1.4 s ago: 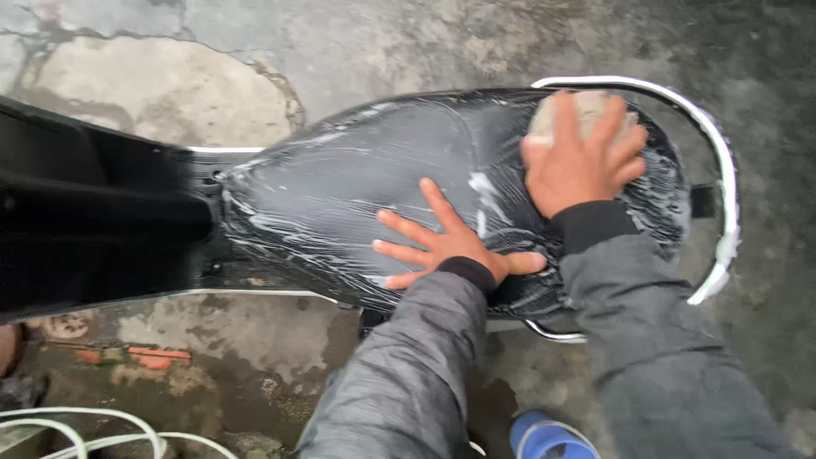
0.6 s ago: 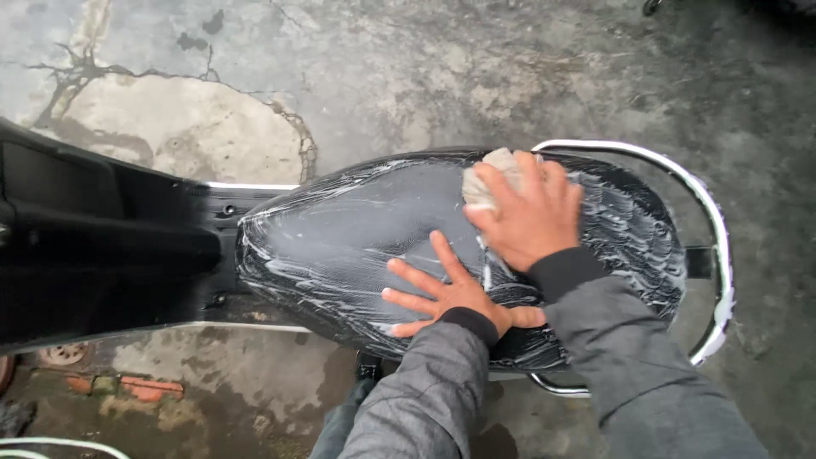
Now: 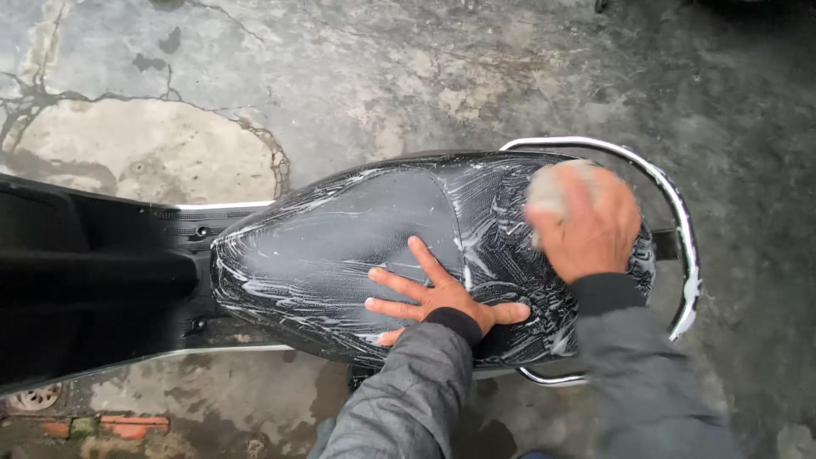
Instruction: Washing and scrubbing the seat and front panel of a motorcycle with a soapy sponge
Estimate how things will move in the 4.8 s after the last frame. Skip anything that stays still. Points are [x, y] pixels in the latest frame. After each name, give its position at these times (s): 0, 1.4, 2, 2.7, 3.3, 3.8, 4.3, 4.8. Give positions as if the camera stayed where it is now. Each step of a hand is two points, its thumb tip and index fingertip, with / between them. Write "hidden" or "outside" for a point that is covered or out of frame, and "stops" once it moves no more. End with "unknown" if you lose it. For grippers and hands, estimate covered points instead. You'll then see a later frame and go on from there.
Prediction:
beige soapy cloth: [565, 194] [386, 187] [376, 184] [330, 187] [257, 203] [361, 178] [273, 216] [345, 273]
left hand: [533, 311]/[416, 228] [418, 201]/[375, 176] [402, 197]/[384, 165] [359, 196]/[340, 185] [276, 198]/[253, 195] [383, 188]/[370, 165] [294, 215]/[270, 200] [374, 283]/[359, 260]
right hand: [528, 214]/[549, 175] [425, 285]/[467, 175] [425, 285]/[467, 173] [427, 284]/[471, 173] [425, 284]/[469, 171] [422, 274]/[465, 168] [423, 285]/[468, 168] [444, 302]/[474, 186]

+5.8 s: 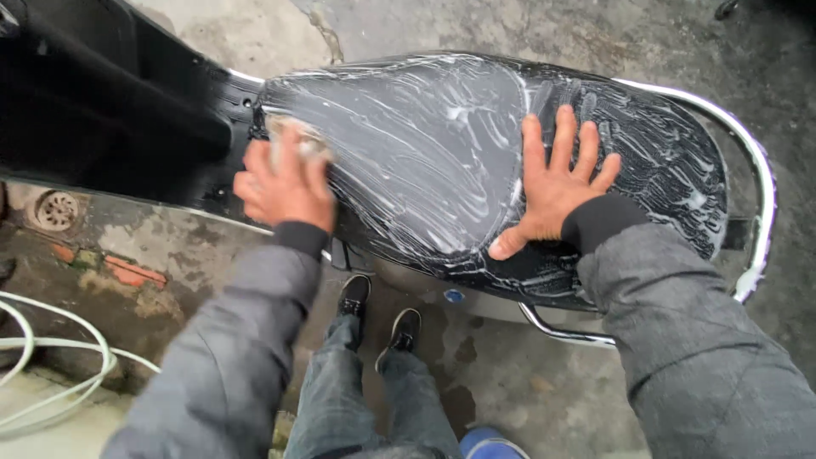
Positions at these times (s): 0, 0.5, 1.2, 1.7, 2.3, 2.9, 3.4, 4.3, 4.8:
beige soapy cloth: [293, 144] [397, 240] [294, 151] [389, 119] [488, 99] [479, 109] [645, 117] [714, 155] [660, 231]
left hand: [320, 159]/[292, 127] [416, 264]/[410, 229] [315, 164]/[281, 136] [414, 144]/[419, 109] [499, 133]/[513, 92] [433, 103]/[412, 44] [580, 242]/[498, 136] [591, 207]/[496, 135] [574, 195]/[496, 133]
right hand: [491, 260]/[534, 120] [495, 262]/[535, 121] [481, 264]/[534, 125] [478, 255]/[534, 121] [471, 250]/[534, 112] [436, 153]/[441, 87] [608, 115]/[652, 87] [667, 152]/[702, 134] [600, 226]/[638, 209]

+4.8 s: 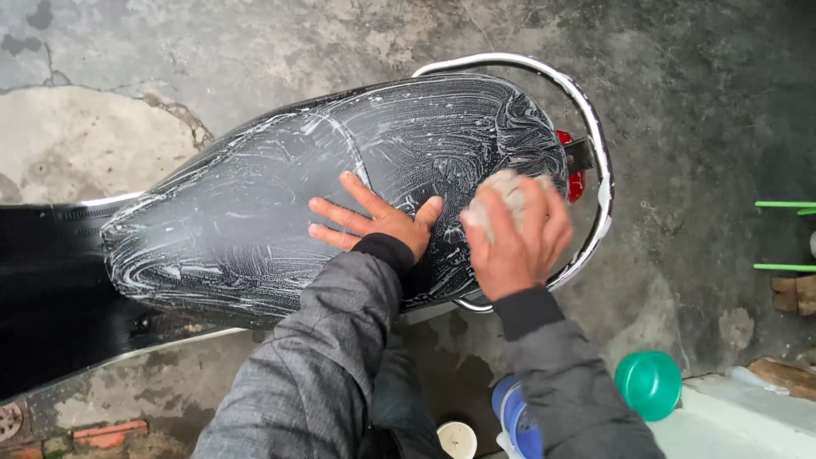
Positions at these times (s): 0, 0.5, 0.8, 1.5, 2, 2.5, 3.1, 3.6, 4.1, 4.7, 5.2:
beige soapy cloth: [509, 201] [521, 230] [526, 236] [517, 249] [485, 260] [570, 176] [515, 103] [513, 176] [422, 267] [330, 291] [374, 290]
left hand: [435, 197]/[341, 178] [433, 196]/[341, 176] [436, 197]/[340, 177] [434, 197]/[338, 178] [434, 199]/[342, 177] [448, 207]/[341, 176] [453, 201]/[343, 176] [418, 201]/[350, 181] [456, 292]/[423, 251] [351, 286]/[313, 279] [401, 300]/[381, 268]
right hand: [464, 217]/[484, 191] [489, 225]/[523, 203] [489, 234]/[516, 215] [480, 250]/[513, 224] [442, 273]/[458, 244] [533, 175]/[562, 158] [483, 120]/[490, 91] [470, 194]/[491, 160] [441, 239]/[448, 206] [456, 298]/[467, 183] [457, 298]/[469, 178]

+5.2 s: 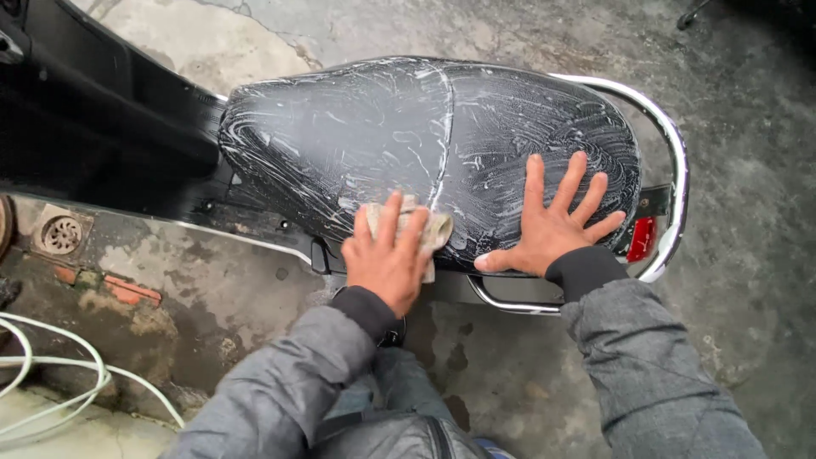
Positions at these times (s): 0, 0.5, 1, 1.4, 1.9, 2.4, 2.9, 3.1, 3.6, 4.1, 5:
beige soapy cloth: [408, 229] [347, 210] [288, 192] [262, 188] [259, 146] [266, 108] [305, 97] [299, 80] [303, 78] [309, 98] [460, 190]
left hand: [428, 250]/[423, 213] [358, 217]/[348, 198] [306, 203]/[291, 178] [278, 210]/[271, 173] [274, 154]/[272, 132] [283, 121]/[284, 101] [322, 112]/[319, 94] [315, 85]/[311, 65] [318, 82]/[312, 66] [329, 110]/[326, 83] [413, 171]/[398, 114]
right hand: [479, 264]/[538, 158] [480, 270]/[537, 164] [410, 272]/[454, 160] [414, 265]/[449, 149] [408, 257]/[447, 146] [409, 261]/[454, 152] [404, 260]/[451, 153] [401, 254]/[446, 146] [401, 254]/[449, 147] [407, 257]/[449, 148] [421, 215]/[426, 171]

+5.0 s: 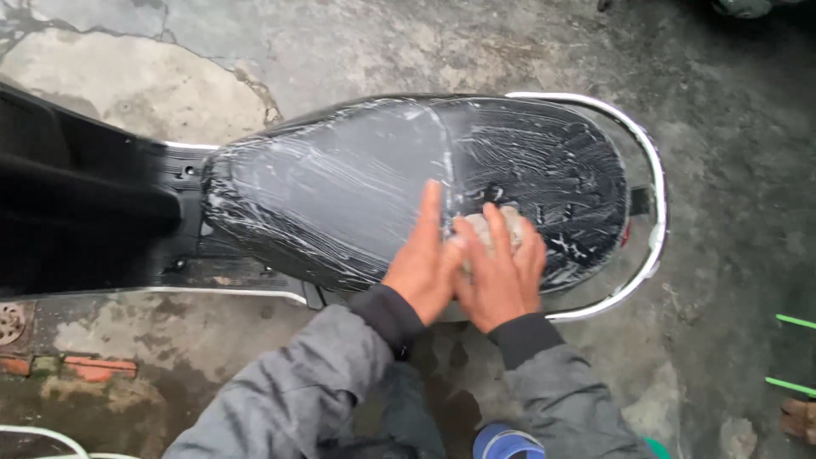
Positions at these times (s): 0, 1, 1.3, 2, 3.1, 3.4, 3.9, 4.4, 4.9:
beige soapy cloth: [492, 235] [580, 203] [576, 155] [497, 98] [337, 104] [302, 128] [516, 99] [585, 123] [559, 116]
left hand: [460, 235]/[428, 177] [456, 182]/[344, 166] [457, 173]/[344, 159] [459, 168]/[347, 150] [368, 177]/[340, 151] [362, 167]/[341, 143] [457, 174]/[345, 156] [465, 169]/[346, 153] [463, 182]/[346, 166]
right hand: [456, 263]/[456, 222] [538, 210]/[564, 185] [544, 154]/[564, 134] [471, 102]/[483, 85] [320, 114]/[331, 98] [294, 110]/[312, 98] [489, 88]/[510, 84] [570, 114]/[607, 103] [535, 121]/[560, 115]

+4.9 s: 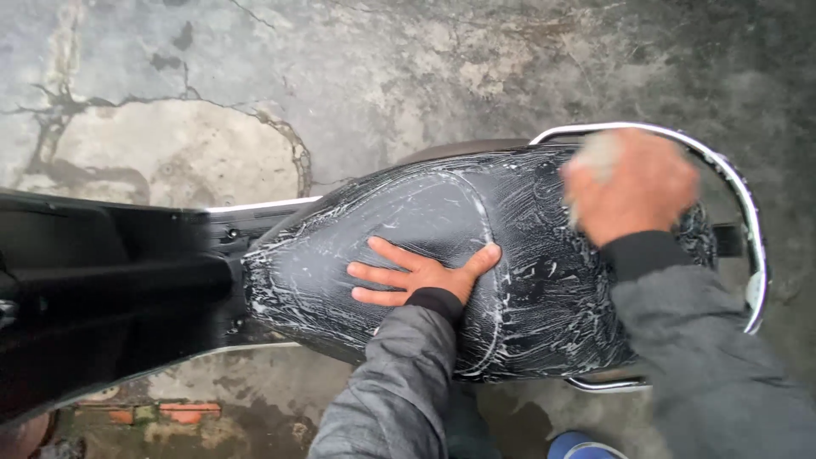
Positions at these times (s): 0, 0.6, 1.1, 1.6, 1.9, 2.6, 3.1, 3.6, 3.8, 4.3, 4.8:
beige soapy cloth: [606, 163] [467, 167] [322, 216] [500, 152] [637, 165] [676, 185] [712, 245] [705, 292] [616, 302] [616, 305] [595, 313]
left hand: [500, 249]/[371, 248] [498, 250]/[371, 241] [380, 253]/[356, 237] [495, 244]/[368, 242] [495, 243]/[366, 239] [496, 245]/[371, 243] [515, 251]/[383, 246] [509, 253]/[379, 249] [494, 252]/[374, 248] [506, 253]/[374, 246] [493, 255]/[375, 248]
right hand: [576, 172]/[607, 161] [440, 185]/[445, 146] [362, 187]/[370, 150] [471, 175]/[480, 139] [613, 170]/[654, 136] [657, 183]/[686, 160] [693, 240]/[738, 213] [658, 293]/[697, 269] [577, 325]/[586, 296] [572, 330]/[583, 297] [543, 343]/[552, 316]

